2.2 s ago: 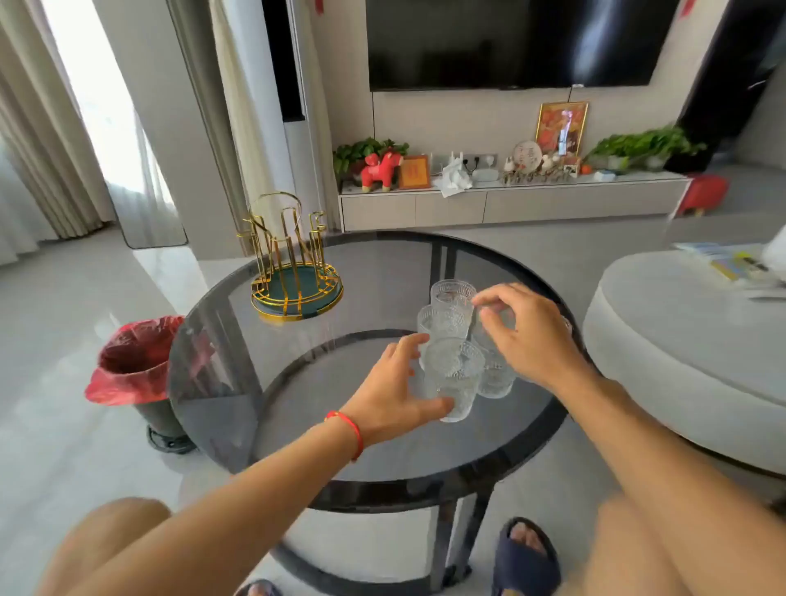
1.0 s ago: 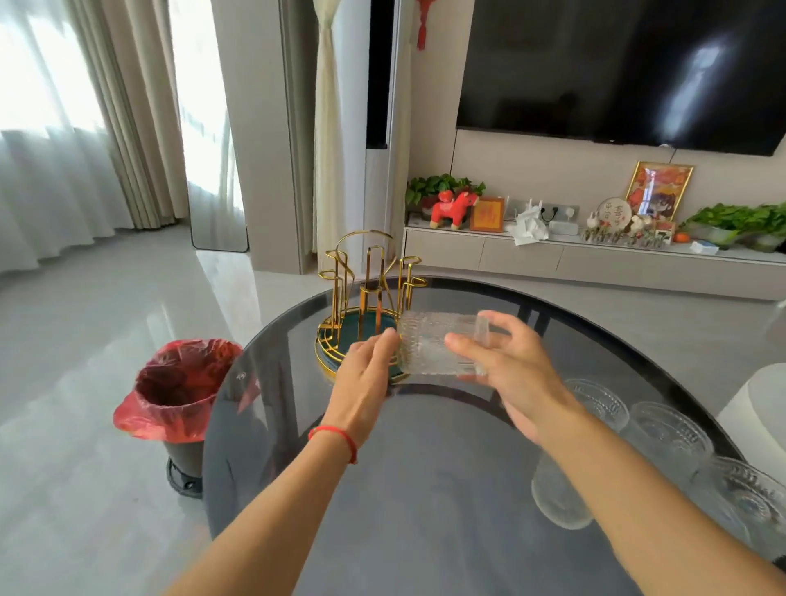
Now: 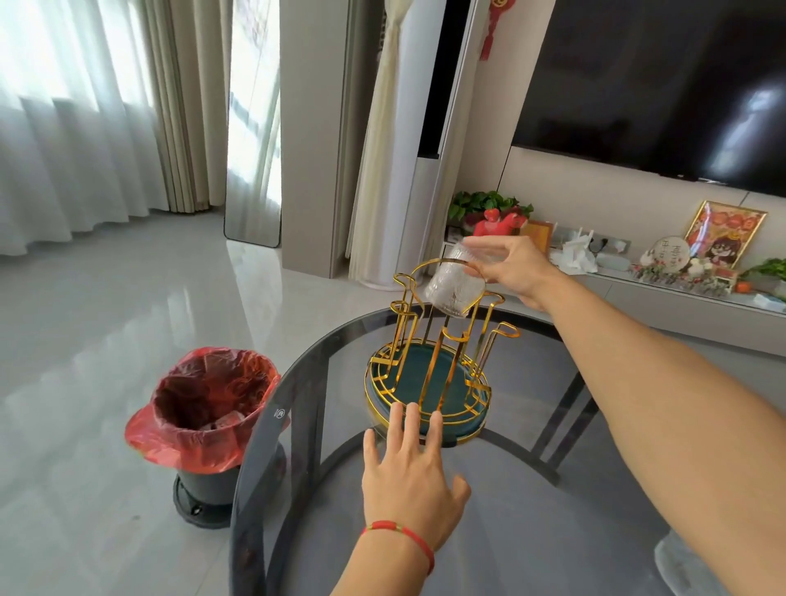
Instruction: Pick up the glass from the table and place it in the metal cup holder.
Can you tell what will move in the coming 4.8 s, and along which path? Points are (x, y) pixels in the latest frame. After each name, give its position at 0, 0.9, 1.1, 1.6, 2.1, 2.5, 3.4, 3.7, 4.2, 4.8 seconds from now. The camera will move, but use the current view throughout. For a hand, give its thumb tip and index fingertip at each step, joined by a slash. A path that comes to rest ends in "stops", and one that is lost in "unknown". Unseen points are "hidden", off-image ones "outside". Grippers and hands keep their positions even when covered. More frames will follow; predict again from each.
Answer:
clear ribbed glass: (458, 279) (444, 298) stops
clear ribbed glass: outside outside outside outside (623, 515) (597, 438) (399, 268) (394, 304) stops
left hand: (464, 462)/(439, 400) (492, 494)/(472, 421) outside/(637, 531) outside/(718, 559) (642, 520)/(573, 460) (484, 457)/(465, 417) (456, 469)/(447, 401) (457, 469)/(445, 402) (458, 473)/(441, 404) outside/(594, 497)
right hand: (460, 270)/(464, 242) (619, 373)/(587, 353) outside/(775, 488) outside (676, 533)/(650, 475) (633, 435)/(643, 408) (393, 254)/(402, 228) (391, 285)/(396, 259) (420, 284)/(422, 251) outside/(772, 518)

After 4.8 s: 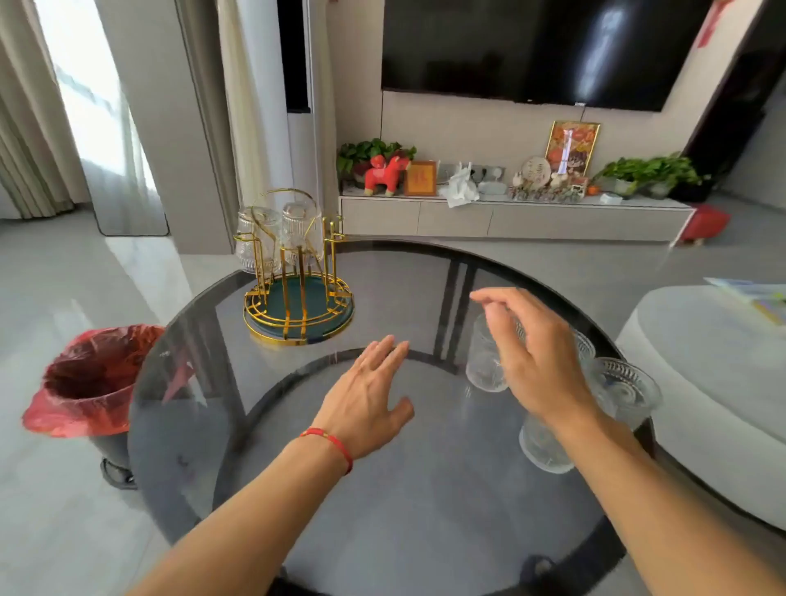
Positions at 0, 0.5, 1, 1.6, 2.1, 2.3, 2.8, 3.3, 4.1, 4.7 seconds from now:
clear ribbed glass: (553, 436) (553, 436) (512, 444) (384, 335) (392, 231) (364, 212) (336, 227) (335, 244) stops
left hand: (413, 396)/(406, 336) (613, 469)/(543, 371) (538, 455)/(506, 386) (379, 317)/(362, 312) (338, 360)/(319, 314) (329, 357)/(313, 311) (323, 357)/(313, 310) (325, 358)/(313, 311) (399, 382)/(385, 333) (528, 361)/(488, 307)
right hand: (494, 304)/(472, 300) (621, 343)/(607, 330) (588, 354)/(572, 347) (401, 318)/(393, 322) (393, 213)/(409, 221) (358, 192)/(383, 203) (315, 227)/(340, 192) (316, 230)/(321, 215) (436, 347)/(421, 335) (547, 328)/(532, 313)

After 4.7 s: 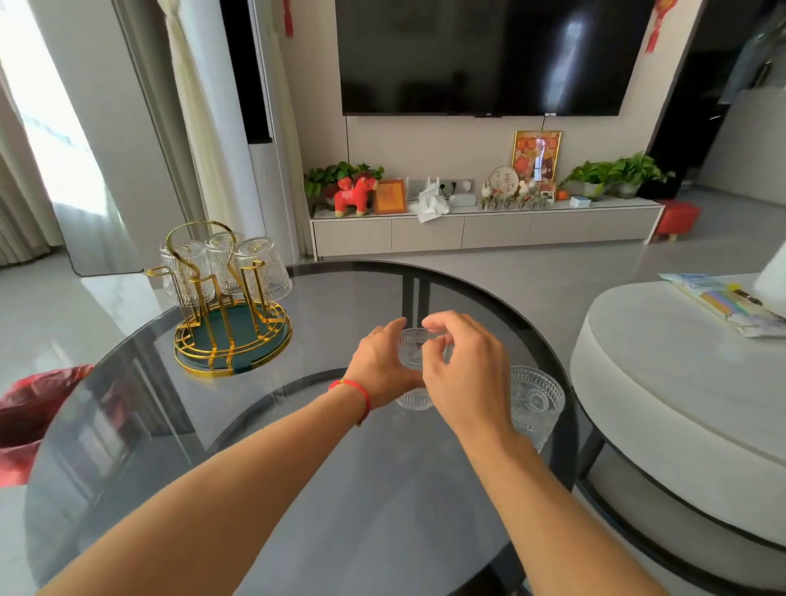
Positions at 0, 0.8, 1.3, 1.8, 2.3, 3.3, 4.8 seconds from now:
clear ribbed glass: (416, 366) (333, 362) (254, 310) (162, 259) (168, 289) (173, 297) (173, 297)
clear ribbed glass: (531, 407) (531, 407) (531, 407) (531, 407) (531, 407) (531, 407) (342, 382)
left hand: (439, 373)/(406, 321) (272, 324)/(291, 347) (261, 377)/(243, 343) (254, 383)/(239, 343) (255, 383)/(239, 344) (281, 397)/(276, 355) (321, 390)/(310, 357)
right hand: (441, 339)/(426, 325) (350, 355)/(346, 354) (249, 315)/(269, 275) (140, 239)/(147, 202) (148, 277)/(156, 249) (332, 387)/(314, 378) (359, 364)/(346, 370)

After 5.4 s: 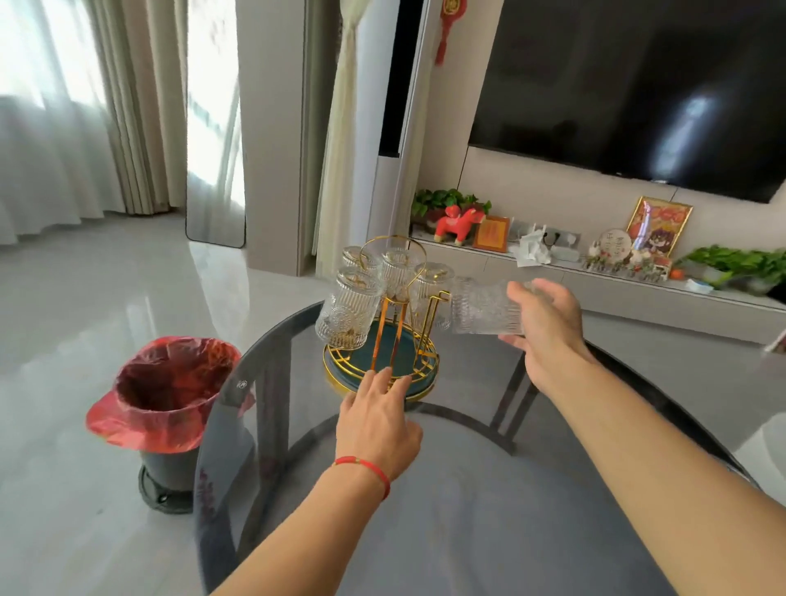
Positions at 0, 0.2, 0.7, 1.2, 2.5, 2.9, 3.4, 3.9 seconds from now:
clear ribbed glass: (491, 307) (467, 295) (430, 318) (434, 327) stops
clear ribbed glass: (717, 502) (717, 502) (717, 502) (717, 502) (674, 518) (573, 470) (456, 320) (395, 304)
left hand: (411, 418)/(407, 370) (414, 432)/(404, 381) (408, 429)/(396, 384) (414, 430)/(402, 387) (711, 505)/(626, 448) (571, 440)/(545, 436) (417, 444)/(396, 379) (412, 440)/(394, 390)
right hand: (509, 283)/(528, 277) (479, 262)/(505, 258) (415, 296)/(429, 276) (439, 340)/(459, 283) (736, 513)/(718, 483) (610, 467)/(574, 464) (469, 305)/(484, 270) (386, 286)/(400, 247)

